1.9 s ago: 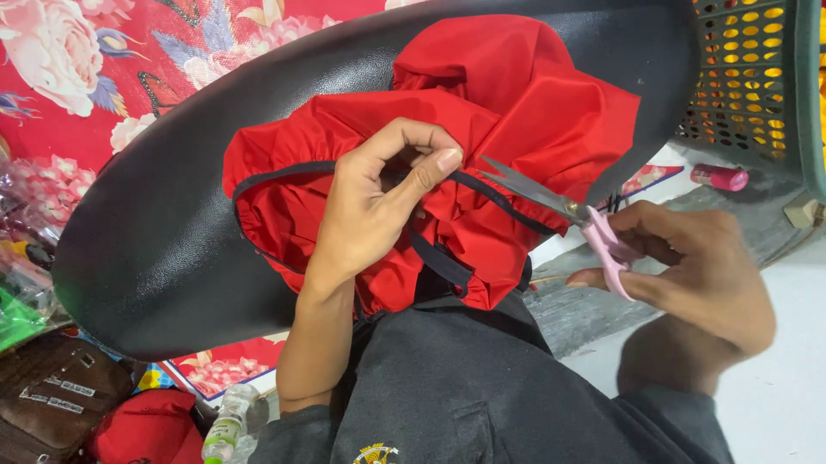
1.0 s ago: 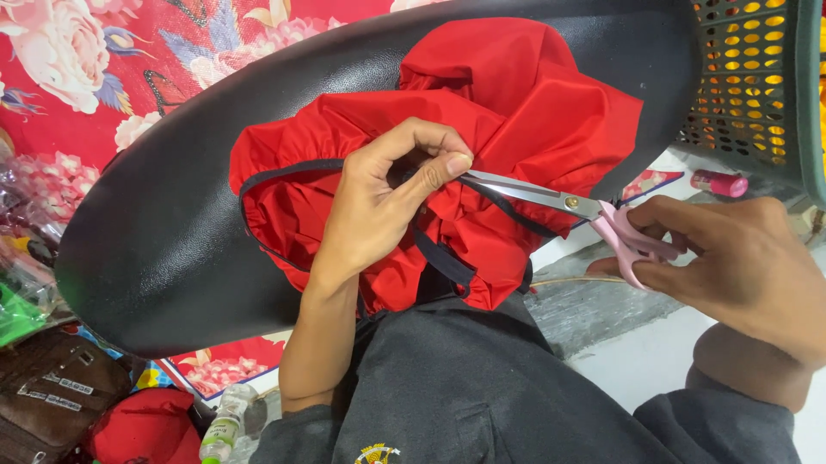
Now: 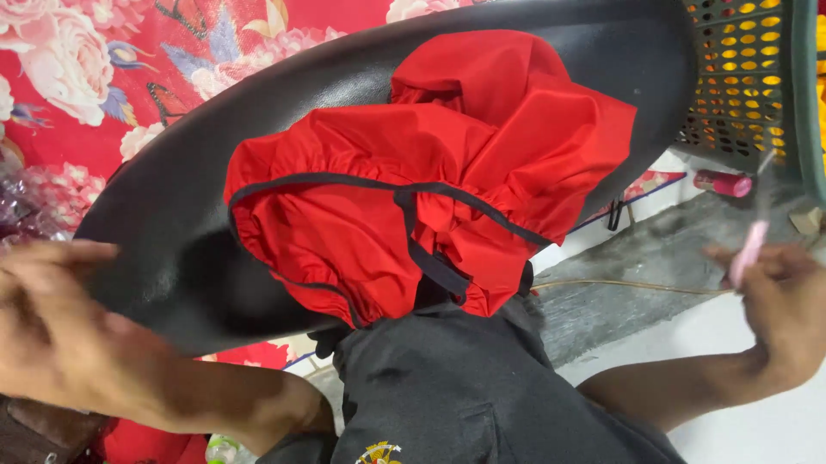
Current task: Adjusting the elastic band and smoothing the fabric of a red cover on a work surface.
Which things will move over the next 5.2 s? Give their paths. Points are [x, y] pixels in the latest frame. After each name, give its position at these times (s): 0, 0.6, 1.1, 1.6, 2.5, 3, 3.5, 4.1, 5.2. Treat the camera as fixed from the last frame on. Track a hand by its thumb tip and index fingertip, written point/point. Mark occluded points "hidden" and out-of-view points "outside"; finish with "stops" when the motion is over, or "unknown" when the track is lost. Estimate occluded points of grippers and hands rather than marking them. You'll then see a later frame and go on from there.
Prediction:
red fabric cover with black elastic trim: [439, 178] [439, 178] [439, 178] [439, 178] [444, 165] [411, 173] [394, 166] [410, 144] [403, 143]
left hand: [40, 258]/[81, 265] [50, 340]/[90, 306] [208, 330]/[200, 321] [178, 364]/[156, 357] [413, 193]/[413, 174] [313, 188]/[285, 243] [335, 211]/[290, 164] [252, 189]/[249, 206] [280, 181]/[287, 211]
right hand: [724, 255]/[741, 265] [615, 214]/[608, 217] [605, 201]/[613, 197] [703, 152]/[714, 181] [516, 151]/[520, 145] [457, 167]/[477, 185] [408, 156]/[397, 142] [533, 126]/[526, 141] [489, 125]/[503, 157]

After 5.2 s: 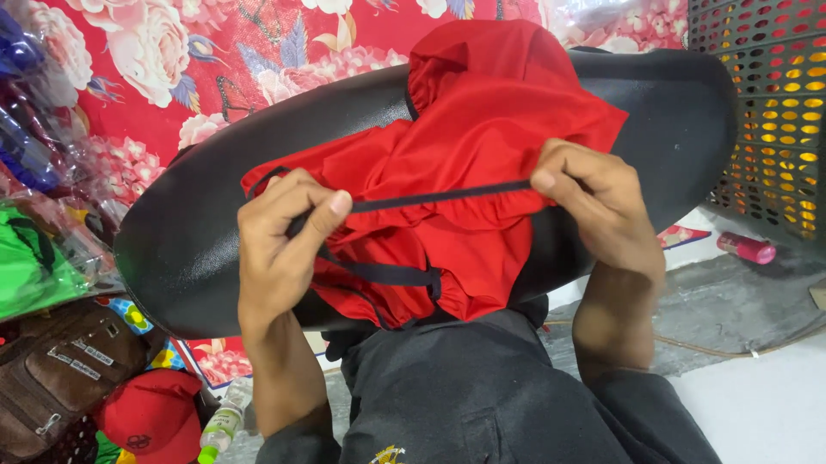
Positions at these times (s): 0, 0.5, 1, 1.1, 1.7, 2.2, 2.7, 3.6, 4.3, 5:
left hand: [347, 196]/[345, 224] [385, 217]/[390, 207] [346, 227]/[337, 189] [394, 248]/[367, 203] [412, 221]/[406, 236] [349, 215]/[356, 223] [347, 218]/[341, 234] [347, 203]/[354, 225] [328, 197]/[324, 216] [456, 263]/[437, 240]
right hand: [541, 174]/[548, 203] [519, 189]/[513, 191] [560, 179]/[550, 201] [560, 186]/[562, 207] [583, 161]/[572, 174] [568, 204]/[569, 193] [618, 182]/[612, 196] [559, 191]/[559, 205] [447, 241]/[451, 213] [462, 228]/[481, 231]

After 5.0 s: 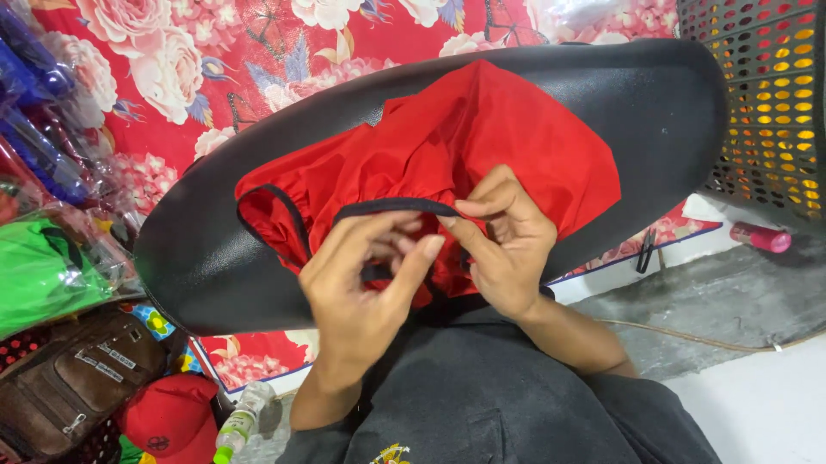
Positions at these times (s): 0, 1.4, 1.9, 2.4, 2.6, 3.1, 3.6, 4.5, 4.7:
red fabric cover with black elastic trim: [432, 180] [438, 186] [450, 183] [447, 183] [442, 180] [428, 182] [421, 179] stops
pink-handled scissors: hidden hidden hidden hidden hidden [776, 281] [558, 252] [555, 241] [555, 239]
left hand: [434, 239]/[415, 217] [467, 193]/[451, 187] [464, 183]/[444, 170] [466, 182]/[447, 169] [470, 184]/[448, 170] [454, 179]/[437, 175] [462, 176]/[443, 167] stops
right hand: [445, 212]/[462, 212] [723, 195]/[726, 203] [594, 235]/[609, 231] [610, 236]/[611, 247] [616, 247]/[625, 250] [712, 336]/[729, 310] [547, 311]/[570, 279] [552, 288]/[568, 266] [554, 287]/[567, 266]

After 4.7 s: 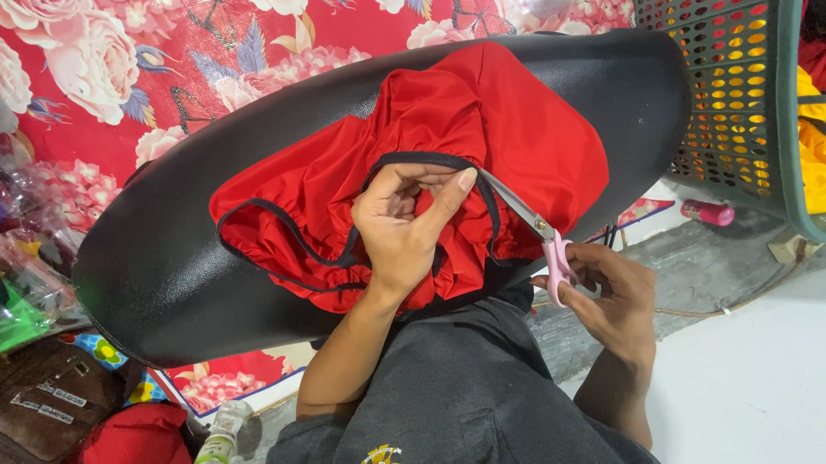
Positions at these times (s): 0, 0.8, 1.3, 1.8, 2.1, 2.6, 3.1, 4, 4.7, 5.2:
red fabric cover with black elastic trim: [421, 180] [421, 179] [440, 183] [471, 180] [479, 180] [445, 225] [405, 227] [398, 222] [393, 225] [398, 215]
pink-handled scissors: [546, 232] [562, 226] [641, 254] hidden hidden hidden hidden hidden hidden hidden
left hand: [469, 177]/[450, 167] [464, 176]/[444, 169] [464, 187]/[464, 178] [429, 160]/[479, 139] [450, 172]/[478, 170] [343, 303]/[326, 309] [364, 269]/[346, 250] [332, 252]/[311, 246] [312, 236]/[307, 228] [334, 205]/[330, 223]
right hand: [547, 279]/[560, 258] [553, 277]/[574, 251] [633, 245]/[631, 278] [608, 229]/[605, 232] [569, 253]/[587, 242] [530, 268]/[517, 253] [499, 216]/[491, 215] [531, 181]/[527, 190] [541, 189]/[529, 191] [495, 167]/[500, 174]

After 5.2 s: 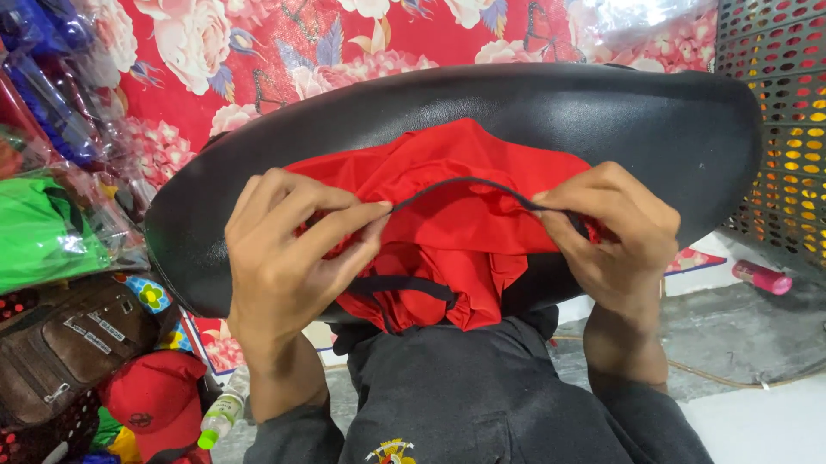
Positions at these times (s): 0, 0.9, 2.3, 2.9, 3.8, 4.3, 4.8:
left hand: [382, 199]/[375, 215] [300, 203]/[320, 212] [397, 206]/[392, 210] [334, 194]/[339, 208] [359, 209]/[379, 225] [298, 206]/[307, 224] [397, 246]/[395, 214]
right hand: [541, 190]/[544, 197] [582, 173]/[577, 201] [553, 183]/[561, 177] [576, 195]/[565, 197] [567, 207]/[564, 226] [621, 209]/[591, 218] [512, 212]/[534, 209]

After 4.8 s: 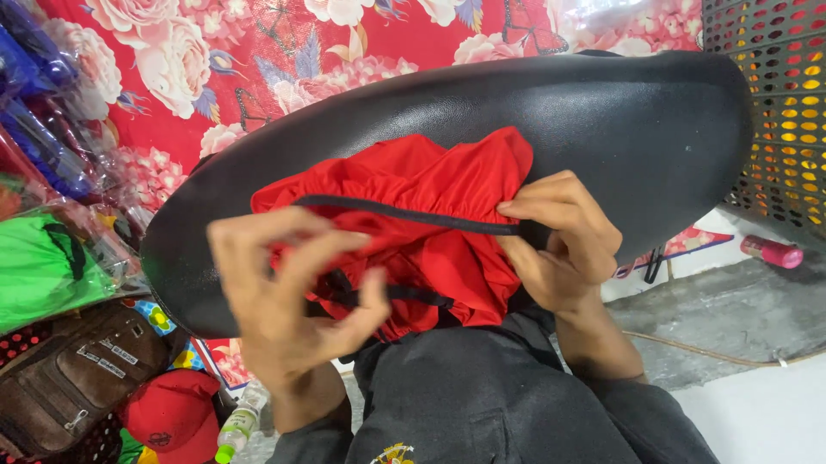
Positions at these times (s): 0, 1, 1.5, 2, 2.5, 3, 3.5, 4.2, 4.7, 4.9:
red fabric cover with black elastic trim: [413, 226] [410, 224] [394, 222] [411, 218] [412, 219] [407, 226] [413, 226] [413, 218] [383, 220] [371, 224]
left hand: [371, 260]/[363, 230] [321, 206]/[330, 226] [288, 198]/[294, 205] [304, 209]/[314, 216] [302, 213]/[305, 220] [340, 219]/[350, 228] [300, 199]/[313, 233] [289, 211]/[298, 233] [424, 266]/[433, 252] [422, 242]/[432, 234]
right hand: [489, 214]/[509, 211] [587, 206]/[565, 208] [499, 232]/[491, 229] [605, 211]/[597, 228] [585, 190]/[592, 195] [507, 225]/[506, 203] [546, 179]/[536, 205] [589, 218]/[584, 226] [523, 226]/[539, 269] [466, 257]/[500, 279]

